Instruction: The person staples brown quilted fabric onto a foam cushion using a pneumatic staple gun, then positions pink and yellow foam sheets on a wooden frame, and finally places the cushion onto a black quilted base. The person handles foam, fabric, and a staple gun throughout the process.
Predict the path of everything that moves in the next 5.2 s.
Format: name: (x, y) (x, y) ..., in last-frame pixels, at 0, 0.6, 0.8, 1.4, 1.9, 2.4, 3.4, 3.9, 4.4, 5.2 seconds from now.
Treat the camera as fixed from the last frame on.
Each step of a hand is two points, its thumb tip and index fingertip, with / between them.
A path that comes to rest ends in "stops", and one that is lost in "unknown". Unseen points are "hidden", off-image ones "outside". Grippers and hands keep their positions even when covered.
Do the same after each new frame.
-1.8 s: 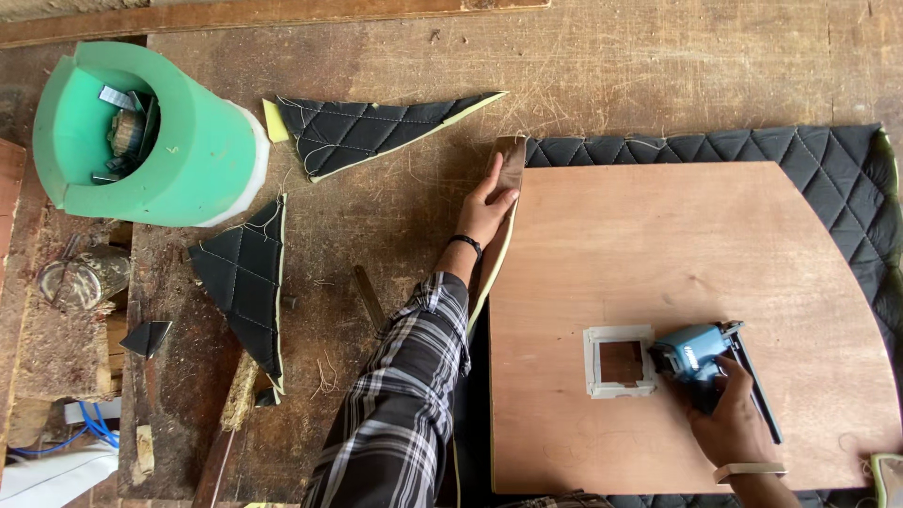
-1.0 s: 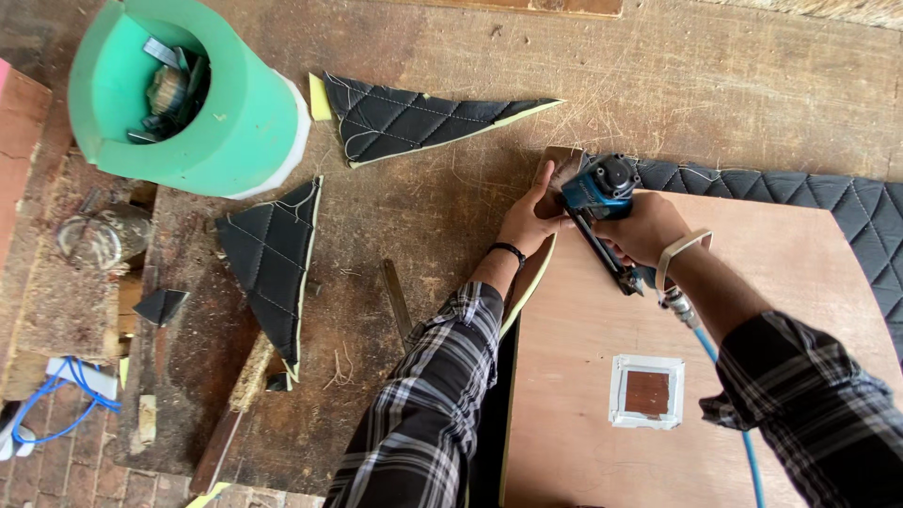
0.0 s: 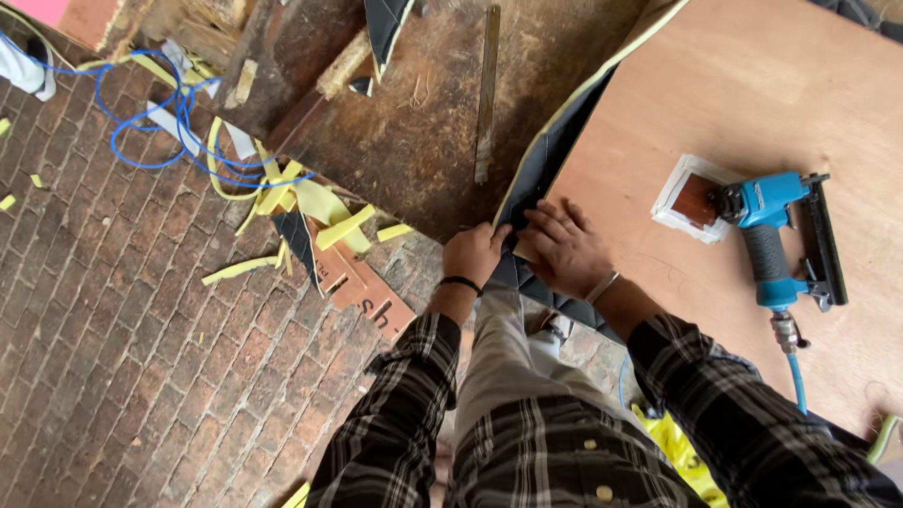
blue pneumatic staple gun: (776, 229) (776, 229) (776, 229) (776, 229) (776, 229) (754, 207) (591, 255) (731, 319) outside outside
plywood cushion panel: (755, 198) (755, 198) (755, 198) (755, 198) (755, 198) (755, 198) (755, 198) (755, 198) (658, 204) (642, 171)
black and brown quilted fabric cover: (543, 176) (550, 162) (560, 165) (563, 167) (561, 164) (552, 160) (573, 155) outside (849, 221) (825, 191)
left hand: (508, 227)/(488, 245) (516, 271)/(506, 273) (517, 284)/(515, 274) (522, 231)/(553, 233) (532, 239)/(543, 247) (544, 250)/(525, 231) (567, 274)/(555, 200) (508, 259)/(501, 191) (515, 187)/(474, 163) (769, 362)/(761, 365)
right hand: (529, 266)/(520, 226) (526, 251)/(539, 255) (513, 252)/(530, 283) (528, 272)/(537, 283) (537, 270)/(546, 281) (711, 259)/(776, 220) (603, 302)/(609, 293) (698, 352)/(716, 343) (861, 427)/outside outside

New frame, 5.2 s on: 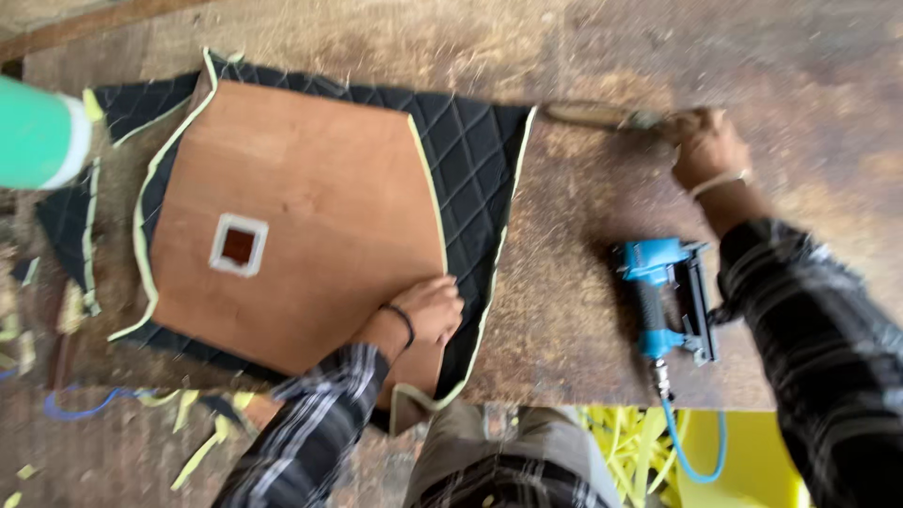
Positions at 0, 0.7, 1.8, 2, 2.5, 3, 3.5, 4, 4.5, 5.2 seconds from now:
plywood cushion panel: (303, 226) (335, 231) (335, 231) (335, 231) (335, 231) (335, 231) (335, 231) (335, 231) (335, 231) (326, 232)
black and brown quilted fabric cover: (466, 162) (484, 127) (487, 121) (482, 117) (457, 102) (427, 103) (419, 86) (419, 86) (419, 86) (405, 75)
large metal scissors: (638, 121) (578, 317) (530, 279) (523, 247) (508, 192) (488, 172) (476, 143) (469, 116) (560, 84) (552, 96)
triangular quilted fabric offcut: hidden hidden hidden hidden (513, 120) (498, 110) (493, 99) (505, 77) outside (246, 11)
left hand: (447, 335)/(439, 340) (515, 236)/(532, 236) (545, 226)/(546, 228) (550, 225)/(551, 227) (567, 213)/(559, 218) (582, 194)/(579, 196) (582, 189)/(580, 192) (610, 154)/(607, 157) outside (377, 83)/(365, 70)
right hand: (689, 155)/(683, 132) (553, 350)/(561, 368) (505, 296)/(530, 319) (507, 283)/(536, 304) (510, 242)/(521, 233) (470, 218)/(487, 223) (450, 189)/(478, 202) (439, 137)/(471, 157) (529, 110)/(548, 122) (403, 94)/(436, 97)

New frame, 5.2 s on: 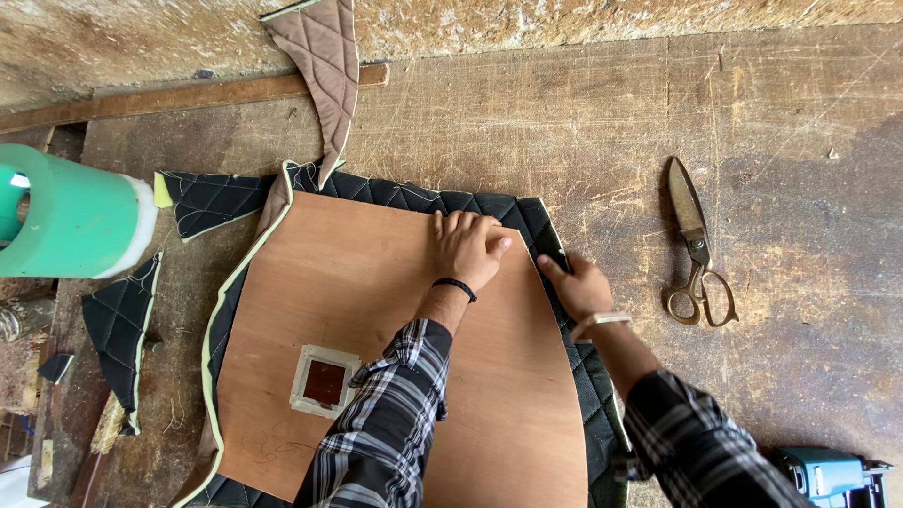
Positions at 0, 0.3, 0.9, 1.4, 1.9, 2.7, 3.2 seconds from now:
blue pneumatic staple gun: (825, 477) (825, 477) (825, 477) (825, 477) (825, 477) outside outside
plywood cushion panel: (402, 356) (401, 360) (365, 339) (374, 338) (361, 388) stops
black and brown quilted fabric cover: (539, 233) (536, 238) (553, 426) (556, 472) (529, 441) (526, 455) (531, 456)
left hand: (509, 239)/(496, 222) (521, 254)/(494, 234) (543, 424)/(536, 403) (491, 450)/(461, 415) (481, 477)/(455, 432) (503, 470)/(473, 418) (495, 461)/(476, 417)
right hand: (539, 258)/(565, 256) (536, 250)/(549, 260) (539, 466)/(541, 480) (543, 499)/outside (495, 476)/(498, 493) outside outside

